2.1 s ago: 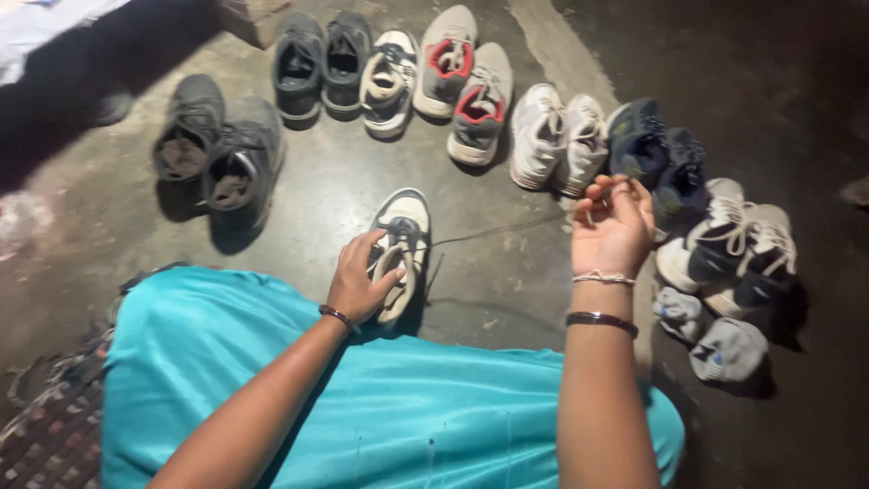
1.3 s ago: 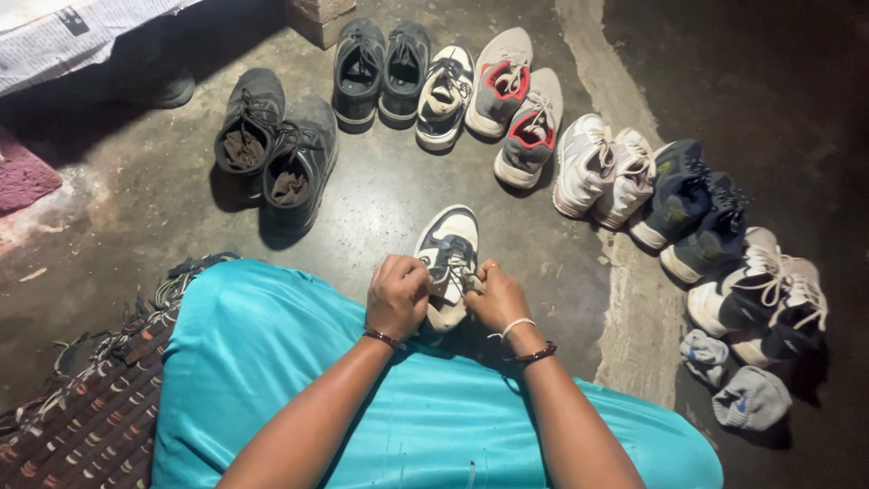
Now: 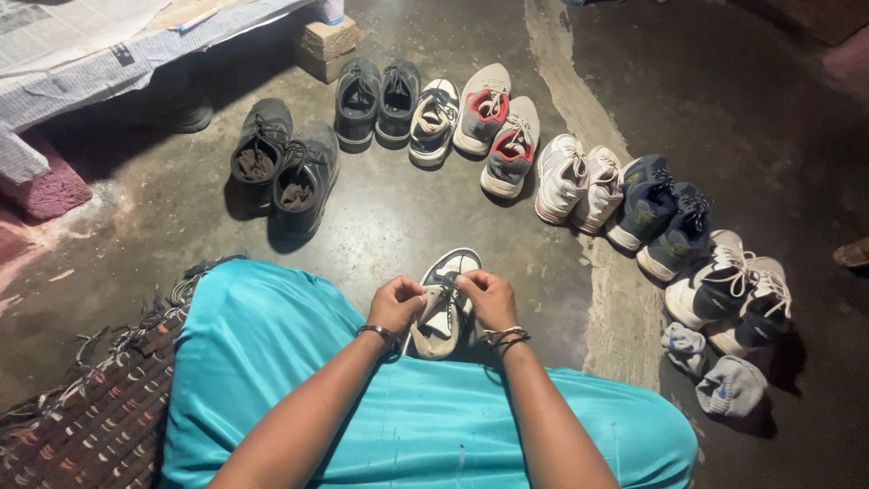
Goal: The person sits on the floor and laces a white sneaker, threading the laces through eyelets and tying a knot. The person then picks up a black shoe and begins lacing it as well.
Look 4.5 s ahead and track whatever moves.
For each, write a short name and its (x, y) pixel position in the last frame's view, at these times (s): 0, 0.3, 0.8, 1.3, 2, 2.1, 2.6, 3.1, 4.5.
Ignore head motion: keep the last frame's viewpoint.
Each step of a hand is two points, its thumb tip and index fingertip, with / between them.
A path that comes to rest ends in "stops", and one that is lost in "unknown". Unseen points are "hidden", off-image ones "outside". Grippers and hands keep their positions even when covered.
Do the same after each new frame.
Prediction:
black shoelace: (449, 285) (446, 283) (442, 283) (446, 282) (438, 294) (437, 295) (475, 271) (538, 276) (450, 289)
left hand: (425, 298)/(423, 290) (423, 297)/(426, 286) (427, 297)/(430, 287) (431, 302)/(428, 291) (430, 306)/(430, 298) (432, 306)/(431, 299) (430, 300)/(427, 291) (423, 297)/(422, 288) (443, 316)/(442, 303)
right hand: (461, 280)/(461, 282) (442, 294)/(445, 291) (439, 299)/(443, 295) (435, 298)/(435, 294) (444, 297)/(442, 291) (444, 298)/(444, 292) (527, 246)/(525, 246) (687, 268)/(690, 271) (460, 306)/(460, 300)

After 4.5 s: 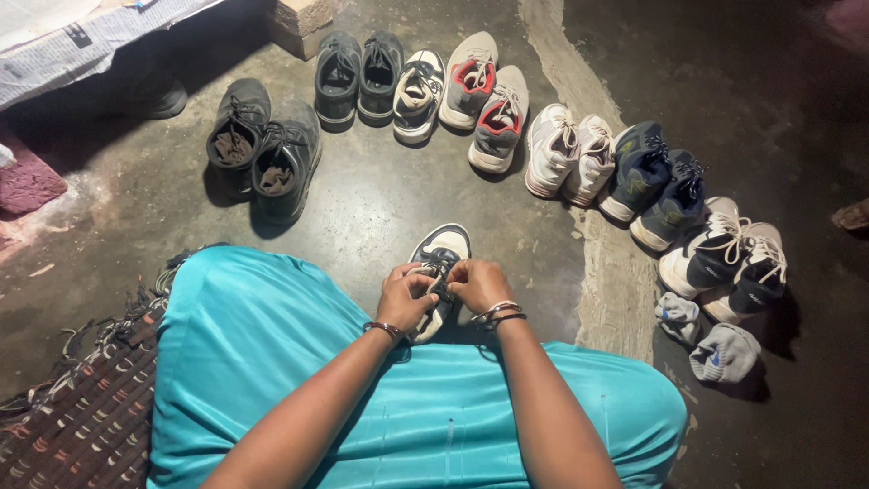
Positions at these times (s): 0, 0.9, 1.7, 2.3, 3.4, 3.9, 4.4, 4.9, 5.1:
black shoelace: (441, 272) (440, 266) (441, 263) (428, 271) (494, 248) (531, 261) (546, 261) (503, 263) (462, 268)
left hand: (435, 300)/(434, 286) (432, 287)/(436, 279) (435, 287)/(432, 284) (419, 278)/(417, 269) (445, 306)/(429, 263) (445, 307)/(436, 268) (417, 284)/(415, 270) stops
right hand: (453, 288)/(452, 282) (446, 286)/(447, 275) (453, 283)/(450, 272) (432, 285)/(431, 277) (553, 217)/(553, 212) (640, 243)/(637, 227) (686, 228)/(686, 230) (569, 219)/(570, 216) (485, 238)/(485, 236)

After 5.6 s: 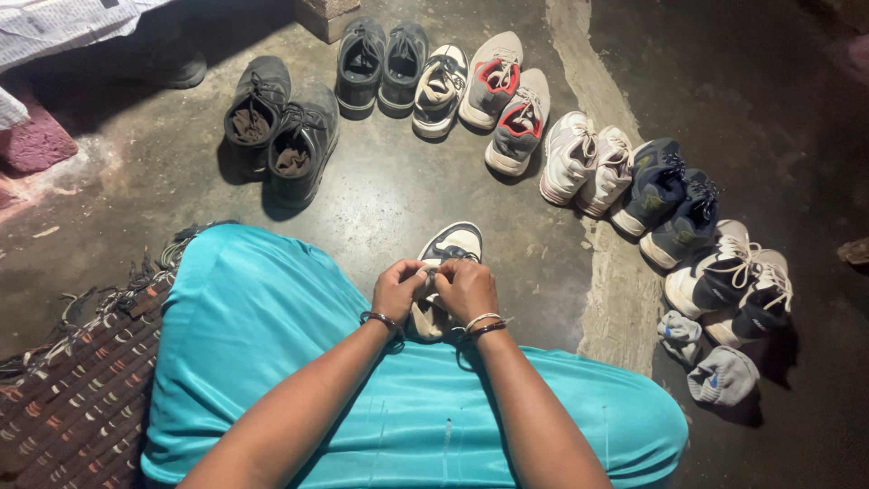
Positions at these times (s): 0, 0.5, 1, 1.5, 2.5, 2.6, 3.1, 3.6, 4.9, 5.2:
white and black sneaker: (445, 269) (449, 269) (449, 268) (439, 273) (429, 258) (430, 256) (439, 265) stops
black shoelace: (441, 264) (445, 260) (443, 257) (412, 253) (430, 252) (430, 252) (439, 261) (484, 252) (452, 248) (439, 259)
left hand: (425, 273)/(427, 268) (422, 270)/(430, 268) (426, 271)/(427, 269) (377, 232)/(377, 234) (422, 287)/(420, 257) (419, 280)/(418, 261) (422, 273)/(416, 263) (474, 255)/(478, 246) (450, 219)/(450, 229) (416, 278)/(412, 282)
right hand: (437, 275)/(440, 271) (436, 273)/(439, 269) (439, 273)/(444, 266) (441, 271)/(455, 258) (441, 289)/(452, 284) (446, 286)/(454, 282) (469, 266)/(472, 274) (537, 232)/(507, 234) (464, 246)/(465, 246) (461, 255)/(471, 251)

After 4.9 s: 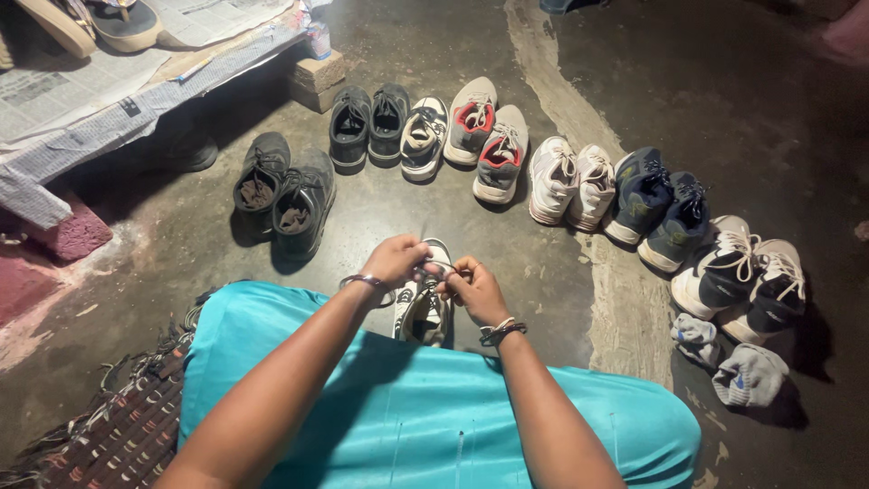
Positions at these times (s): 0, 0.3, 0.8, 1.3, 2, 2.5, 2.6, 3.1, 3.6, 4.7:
black shoelace: (434, 276) (424, 288) (434, 286) (438, 272) (452, 291) (424, 286) (425, 286) (423, 285) (417, 282) (425, 285)
left hand: (429, 249)/(431, 259) (406, 309)/(403, 313) (432, 285)/(442, 281) (418, 258)/(423, 253) (387, 296)/(390, 290) (404, 295)/(408, 285) (405, 295)/(405, 287) (402, 280)/(401, 279) (406, 285)/(406, 291) (418, 288)/(419, 277)
right hand: (447, 273)/(448, 273) (446, 282)/(454, 276) (448, 288)/(440, 280) (473, 255)/(470, 252) (513, 282)/(521, 275) (446, 304)/(443, 298) (444, 307)/(444, 302) (446, 286)/(452, 297) (435, 280)/(431, 274) (434, 284)/(434, 275)

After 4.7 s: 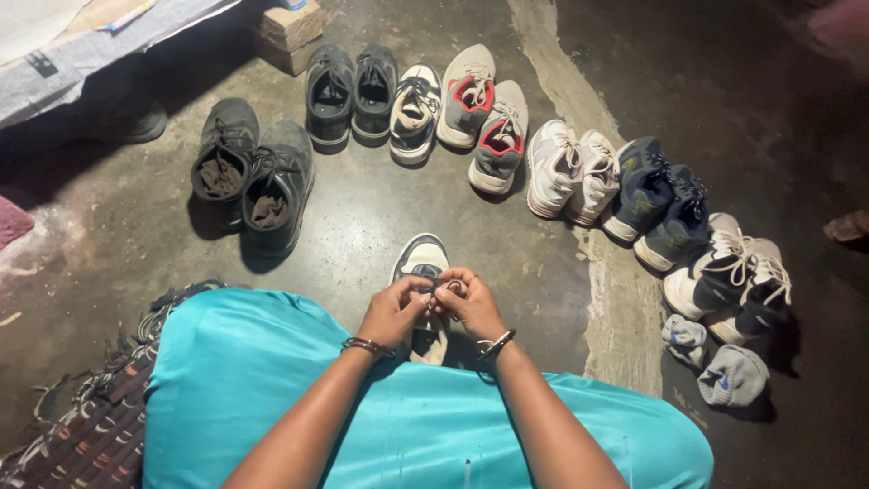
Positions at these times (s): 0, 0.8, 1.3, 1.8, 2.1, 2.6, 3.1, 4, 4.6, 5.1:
white and black sneaker: (424, 292) (424, 292) (424, 292) (424, 292) (424, 292) (424, 292) (421, 292) (375, 215) (369, 215) (383, 202)
black shoelace: (433, 292) (401, 283) (396, 266) (386, 263) (386, 273) (393, 277) (287, 129) stops
left hand: (426, 296)/(426, 283) (431, 294)/(436, 296) (434, 294)/(433, 299) (432, 283)/(434, 293) (428, 281)/(426, 291) (419, 277)/(420, 285) (419, 324)/(402, 301) (358, 209)/(355, 205) (358, 211)/(352, 208) (369, 210)/(366, 207)
right hand: (441, 289)/(440, 278) (445, 303)/(441, 295) (444, 289)/(447, 283) (436, 293)/(447, 290) (441, 309)/(454, 310) (449, 335)/(459, 331) (434, 343)/(463, 337) (419, 155)/(426, 126) (434, 168)/(431, 151) (426, 153)/(415, 117)

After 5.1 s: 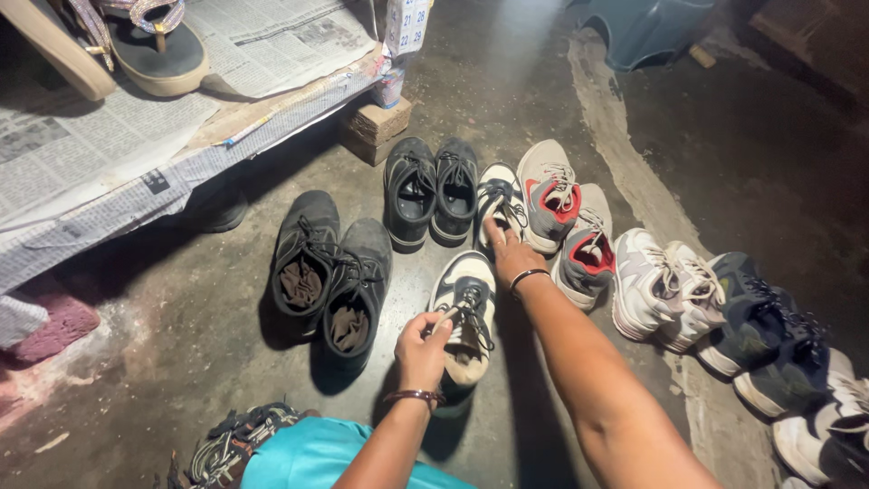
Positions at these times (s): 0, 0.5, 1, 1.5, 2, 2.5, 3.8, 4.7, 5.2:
white and black sneaker: (462, 315) (450, 317) (444, 320) (467, 326) (469, 303) (502, 304) (507, 277) stops
white and black sneaker: (500, 206) (515, 209) (508, 253) (525, 333) (520, 290) (538, 268) (546, 244) stops
black leather shoe: (304, 259) (304, 259) (304, 259) (304, 259) (304, 259) (304, 259) (291, 295) (499, 416) (500, 417)
black leather shoe: (356, 293) (356, 293) (356, 293) (356, 293) (356, 293) (356, 293) (372, 306) (566, 433) (597, 433)
left hand: (447, 324)/(443, 319) (438, 319)/(435, 316) (435, 319)/(432, 316) (466, 336)/(470, 325) (453, 319)/(451, 312) (455, 316)/(454, 310) (398, 391)/(381, 348) outside outside
right hand: (501, 255)/(491, 217) (504, 262)/(506, 226) (511, 286)/(504, 271) (495, 416)/(501, 350) (500, 357)/(501, 336) (551, 334)/(549, 311) (675, 466)/(684, 420) outside/(597, 488) outside/(658, 475)

